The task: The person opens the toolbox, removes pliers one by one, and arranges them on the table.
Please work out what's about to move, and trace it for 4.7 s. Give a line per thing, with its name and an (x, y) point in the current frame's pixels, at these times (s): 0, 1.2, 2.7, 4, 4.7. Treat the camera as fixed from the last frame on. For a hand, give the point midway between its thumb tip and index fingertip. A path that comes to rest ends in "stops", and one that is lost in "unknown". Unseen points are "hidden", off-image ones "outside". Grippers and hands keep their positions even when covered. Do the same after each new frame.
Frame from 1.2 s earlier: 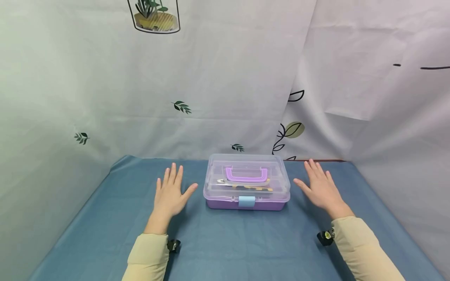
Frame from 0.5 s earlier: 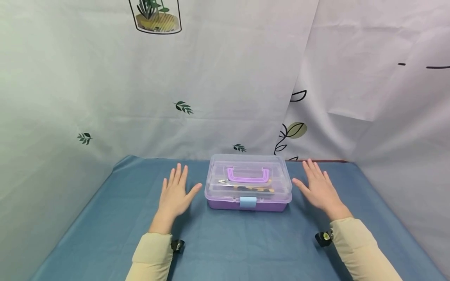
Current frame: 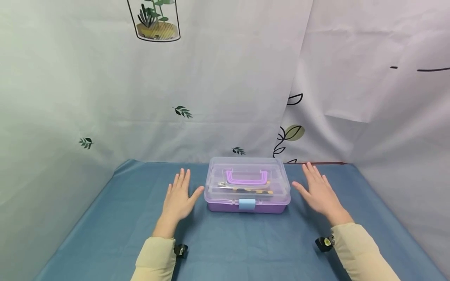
left hand: (191, 179) (200, 179) (206, 179) stops

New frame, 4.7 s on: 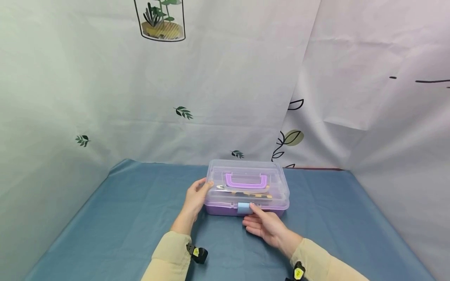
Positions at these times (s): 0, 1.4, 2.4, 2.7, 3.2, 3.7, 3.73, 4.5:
right hand: (247, 212) (246, 218) (239, 229) (241, 223) (275, 187) (279, 186) (279, 186) (277, 193)

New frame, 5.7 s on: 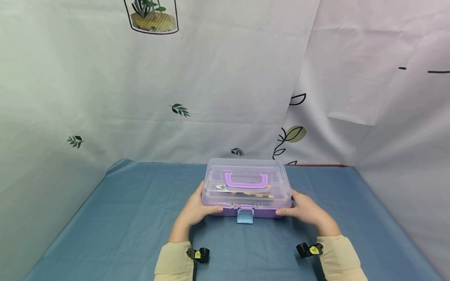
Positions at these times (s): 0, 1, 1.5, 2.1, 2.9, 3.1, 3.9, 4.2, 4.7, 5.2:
left hand: (211, 194) (213, 191) (209, 187) (209, 185) (207, 183) (205, 182) (205, 179) (203, 177) (204, 172) (204, 167)
right hand: (278, 200) (279, 198) (281, 193) (284, 191) (286, 186) (286, 185) (286, 182) (286, 179) (287, 176) (288, 172)

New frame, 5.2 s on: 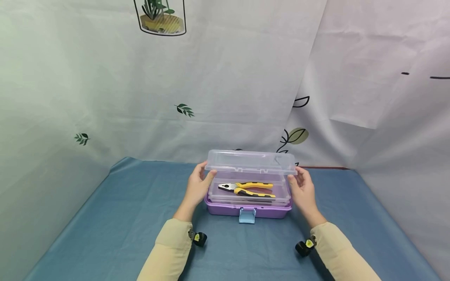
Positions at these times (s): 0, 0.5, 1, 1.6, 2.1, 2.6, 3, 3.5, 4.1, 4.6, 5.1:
left hand: (208, 166) (209, 163) (210, 162) (209, 159) (209, 156) stops
right hand: (291, 173) (291, 169) (291, 165) (290, 160) (290, 157) (290, 154) (290, 153) (289, 151) (290, 151) (292, 155) (292, 156)

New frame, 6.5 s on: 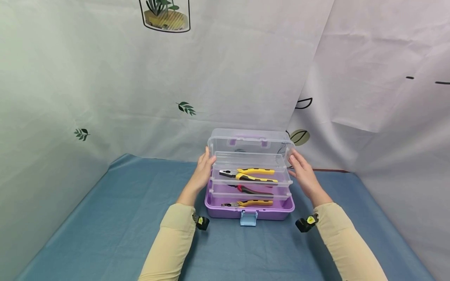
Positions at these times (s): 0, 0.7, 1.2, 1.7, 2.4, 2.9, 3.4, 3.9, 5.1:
left hand: (206, 152) (206, 150) (207, 152) (207, 153) (205, 157) (205, 154) (206, 158) (205, 161) (205, 162)

